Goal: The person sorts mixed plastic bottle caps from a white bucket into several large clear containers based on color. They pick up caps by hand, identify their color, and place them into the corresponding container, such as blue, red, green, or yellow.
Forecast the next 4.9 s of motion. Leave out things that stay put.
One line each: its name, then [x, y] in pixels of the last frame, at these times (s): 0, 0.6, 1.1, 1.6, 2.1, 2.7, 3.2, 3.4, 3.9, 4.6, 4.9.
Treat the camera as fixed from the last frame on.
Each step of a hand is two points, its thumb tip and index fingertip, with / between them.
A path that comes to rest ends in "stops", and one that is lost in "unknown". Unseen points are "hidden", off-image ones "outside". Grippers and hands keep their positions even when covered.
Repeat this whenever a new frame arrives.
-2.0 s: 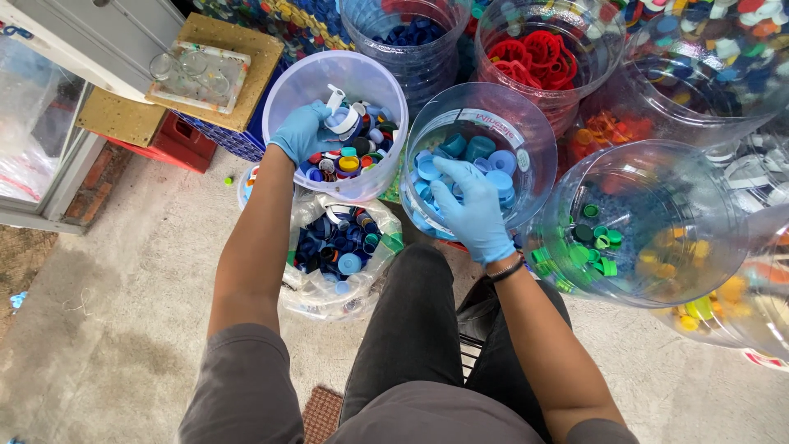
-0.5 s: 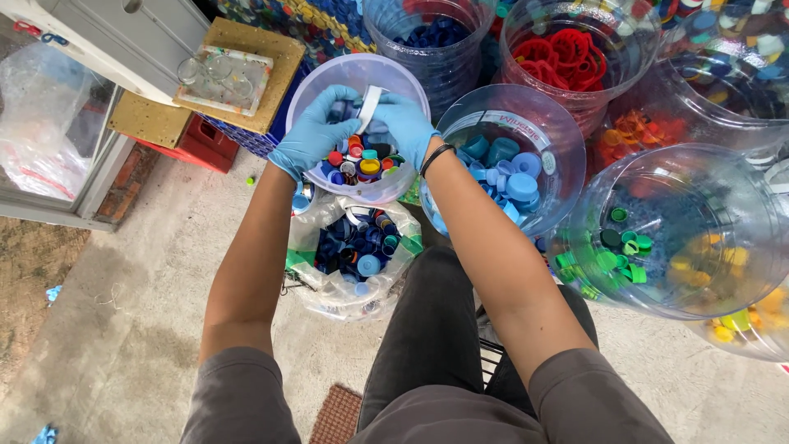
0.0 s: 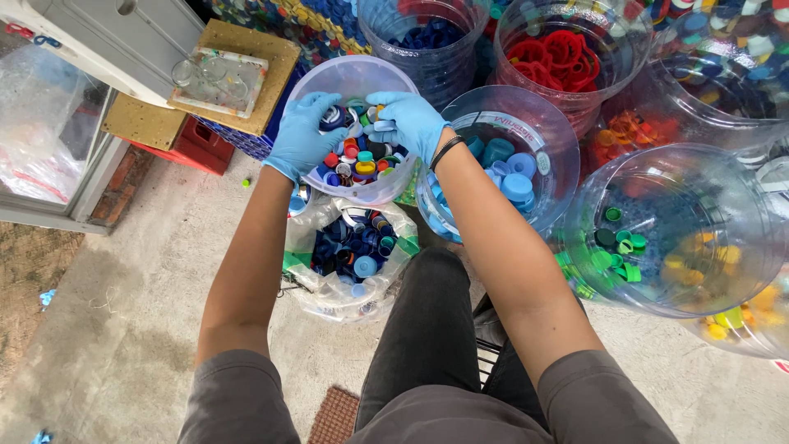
dark blue cap with white handle: [333, 118] hidden hidden hidden hidden hidden hidden hidden hidden [420, 185] [420, 185]
yellow-orange bottle cap: hidden [378, 108] [381, 99] [382, 97] [371, 113] [379, 114] [394, 123] [400, 126] [418, 157] [656, 237] [687, 258]
small translucent white cap: hidden hidden hidden hidden [384, 112] [397, 105] [615, 136] outside hidden hidden hidden
small pale blue cap: hidden hidden hidden [355, 135] hidden hidden hidden hidden [411, 155] [640, 234] [677, 263]
left hand: [347, 132]/[341, 95] [377, 131]/[375, 123] [359, 119]/[359, 111] [356, 131]/[360, 121] [365, 106]/[367, 111] [374, 108]/[377, 100] [385, 123]/[384, 105] [398, 131]/[401, 118] [419, 163]/[419, 142] [646, 251]/[671, 210] [676, 281]/[712, 245]
right hand: [377, 111]/[367, 97] [377, 95]/[376, 88] [376, 101]/[375, 83] [383, 97]/[379, 79] [368, 122]/[366, 97] [396, 111]/[392, 88] [612, 146]/[634, 105] outside outside [665, 248]/[671, 223] [669, 262]/[689, 246]

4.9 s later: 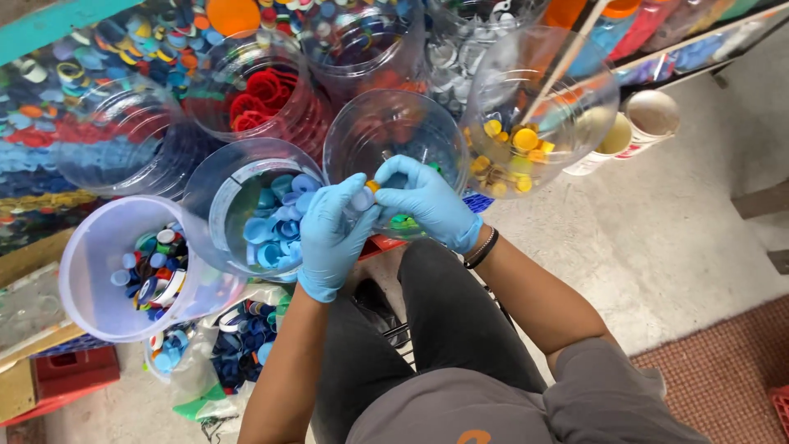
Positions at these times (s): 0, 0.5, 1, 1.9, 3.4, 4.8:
small pale blue cap: [361, 199] [360, 191] [284, 205] hidden hidden hidden
left hand: [378, 207]/[361, 173] [373, 200]/[358, 174] [300, 215]/[287, 206] [156, 282]/[146, 268] [187, 244]/[197, 237] [177, 237]/[175, 230]
right hand: [372, 197]/[376, 176] [541, 111]/[541, 81] [486, 151]/[482, 132] [431, 182]/[422, 169] [376, 215]/[362, 205] [332, 245]/[320, 235]

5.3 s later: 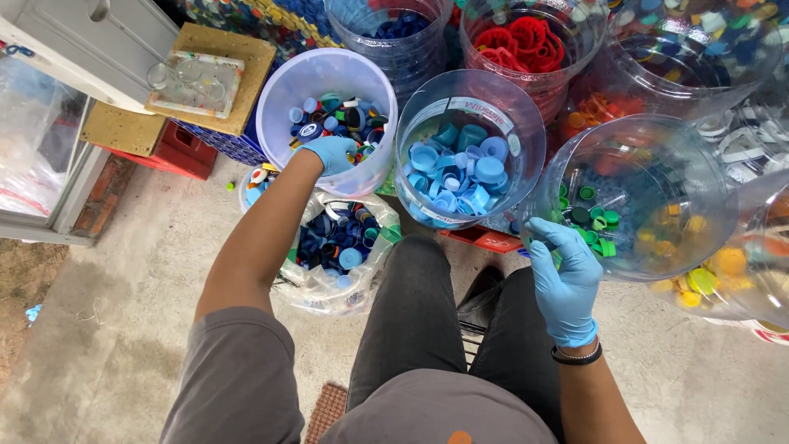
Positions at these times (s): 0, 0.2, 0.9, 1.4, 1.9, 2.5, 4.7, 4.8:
large purple cap: hidden hidden [345, 122] [463, 180] [407, 12] hidden hidden hidden
left hand: [355, 170]/[353, 158] [354, 159]/[351, 150] [350, 99]/[361, 109] [469, 162]/[479, 162] [398, 9]/[413, 10] [332, 132]/[331, 122] [328, 155]/[325, 147] [325, 162]/[320, 155]
right hand: [533, 239]/[532, 222] [538, 242]/[537, 225] [519, 235]/[524, 216] [450, 205]/[486, 154] [464, 199]/[481, 161] [471, 209]/[478, 180] outside outside

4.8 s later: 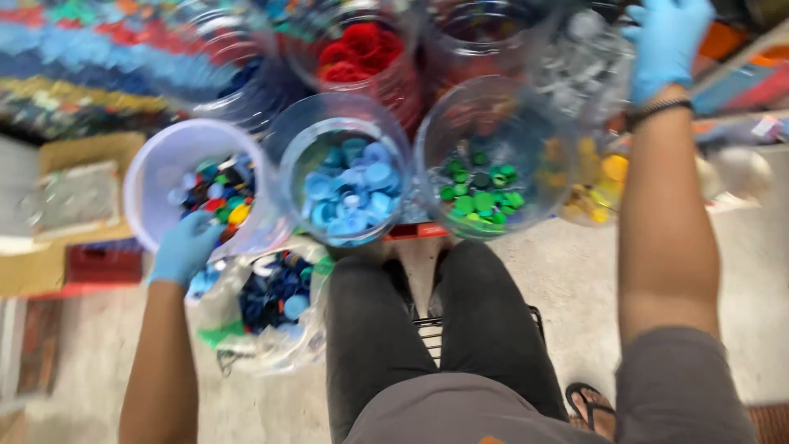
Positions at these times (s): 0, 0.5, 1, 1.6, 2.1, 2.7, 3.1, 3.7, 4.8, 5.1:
light blue bottle cap: hidden hidden hidden [213, 180] [323, 197] hidden hidden hidden hidden hidden
left hand: [220, 227]/[216, 221] [240, 207]/[229, 193] [234, 192]/[230, 182] [227, 190]/[212, 179] [320, 211]/[311, 184] [211, 182]/[188, 179] [209, 180]/[196, 176] [218, 169]/[208, 166] [216, 187]/[221, 183] [218, 192]/[205, 166]
right hand: outside [471, 140]/[458, 112] [400, 232]/[385, 210] [351, 227]/[342, 204] [327, 198]/[322, 182] [354, 194]/[345, 172] [353, 195]/[343, 172] [355, 196]/[346, 173] [359, 197]/[351, 176] [352, 200]/[345, 178]

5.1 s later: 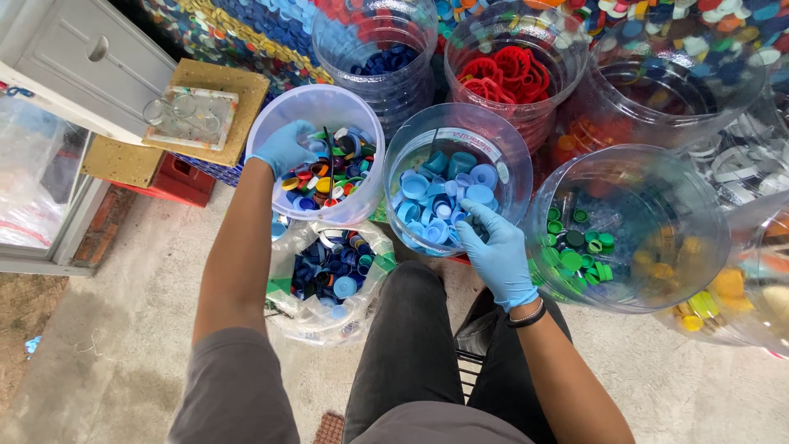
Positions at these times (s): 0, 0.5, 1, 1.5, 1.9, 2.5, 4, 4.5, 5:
small dark blue cap: hidden [401, 186] [432, 171] hidden hidden hidden hidden hidden hidden
left hand: [323, 162]/[320, 135] [418, 198]/[427, 153] [442, 181]/[444, 155] [327, 91]/[326, 95] [329, 163]/[320, 154] [327, 164]/[311, 137] [313, 142]/[312, 115] [312, 154]/[315, 136] [310, 160]/[314, 154]
right hand: [460, 224]/[461, 200] [424, 210]/[422, 190] [444, 192]/[441, 179] [456, 208]/[450, 196] [454, 209]/[446, 194] [454, 212]/[447, 198] [442, 207]/[442, 179] [439, 212]/[437, 186] [438, 215]/[437, 190]

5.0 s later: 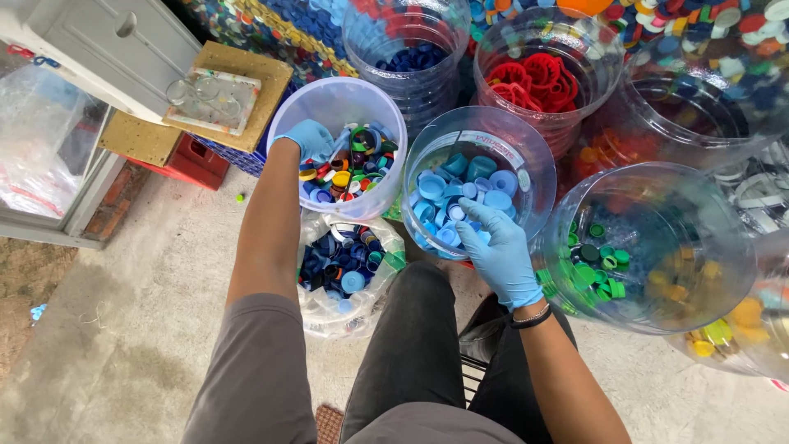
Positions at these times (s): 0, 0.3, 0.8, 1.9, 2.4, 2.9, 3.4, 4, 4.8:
navy blue bottle cap: hidden hidden hidden hidden hidden hidden [390, 188] [481, 203] [431, 33]
left hand: [329, 156]/[333, 150] [340, 162]/[336, 150] [338, 127]/[337, 128] [343, 158]/[345, 146] [342, 151]/[342, 143] [343, 143]/[346, 140] [386, 186]/[392, 157] [359, 171]/[358, 155] [339, 192]/[342, 177]
right hand: [459, 224]/[460, 199] [454, 227]/[453, 203] [451, 215]/[453, 192] [481, 194]/[492, 174] [477, 206]/[479, 188] [474, 213]/[475, 193] [419, 223]/[425, 181] [472, 215]/[479, 183] [426, 42]/[433, 14]

